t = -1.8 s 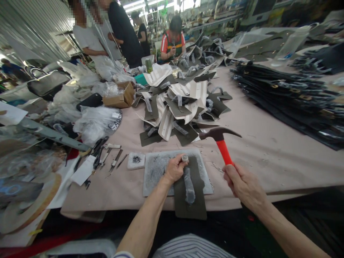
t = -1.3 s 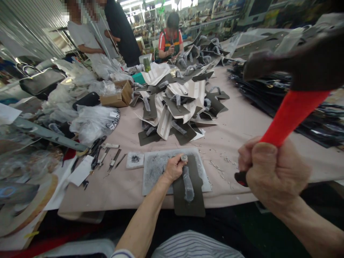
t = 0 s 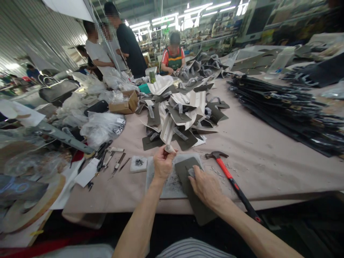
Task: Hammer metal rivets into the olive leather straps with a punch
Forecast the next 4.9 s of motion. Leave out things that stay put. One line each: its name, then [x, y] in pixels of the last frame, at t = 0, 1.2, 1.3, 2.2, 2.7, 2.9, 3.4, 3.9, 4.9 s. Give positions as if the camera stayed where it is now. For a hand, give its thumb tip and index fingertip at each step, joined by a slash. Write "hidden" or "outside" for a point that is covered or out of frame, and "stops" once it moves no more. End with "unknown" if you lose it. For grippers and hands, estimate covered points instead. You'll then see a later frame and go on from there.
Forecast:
metal rivet punch: [169, 150] [189, 163] [191, 163] [191, 165] [190, 166] [190, 166] [176, 162] [172, 163] [165, 164]
olive leather panel with wrapped strap: [196, 188] [196, 194] [196, 194] [196, 194] [196, 194] [196, 196] [205, 175] hidden hidden
olive leather panel with wrapped strap: [185, 138] [185, 138] [185, 138] [185, 138] [185, 138] [185, 138] [185, 138] [185, 138] [193, 187]
left hand: [175, 151]/[173, 150] [191, 166]/[193, 166] [191, 167]/[193, 167] [191, 168]/[194, 169] [191, 170]/[194, 170] [192, 170]/[194, 169] [180, 163]/[180, 164] unknown
right hand: [193, 175]/[193, 171] [219, 176]/[222, 173] [228, 179]/[232, 178] unknown

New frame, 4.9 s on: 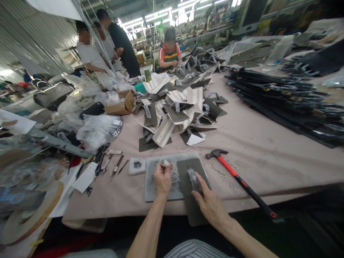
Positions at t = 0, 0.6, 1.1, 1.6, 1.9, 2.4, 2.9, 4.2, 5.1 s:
claw hammer with red and black handle: [227, 167] [227, 167] [227, 167] [227, 167] [228, 168] [229, 155] hidden [230, 172] [230, 170]
metal rivet punch: [164, 165] [184, 161] [186, 161] [187, 161] [189, 163] [190, 164] [190, 165] [173, 157] [184, 157]
left hand: [171, 165]/[170, 164] [189, 162]/[187, 161] [190, 164]/[190, 163] [190, 165]/[191, 164] [190, 167]/[193, 166] [191, 169]/[193, 167] [191, 169]/[194, 168] [180, 158]/[176, 154] [188, 161]/[188, 160]
right hand: [197, 190]/[196, 173] [194, 193]/[192, 176] [195, 194]/[194, 176] [196, 194]/[194, 177] [229, 177]/[232, 173] [228, 167]/[231, 176] unknown

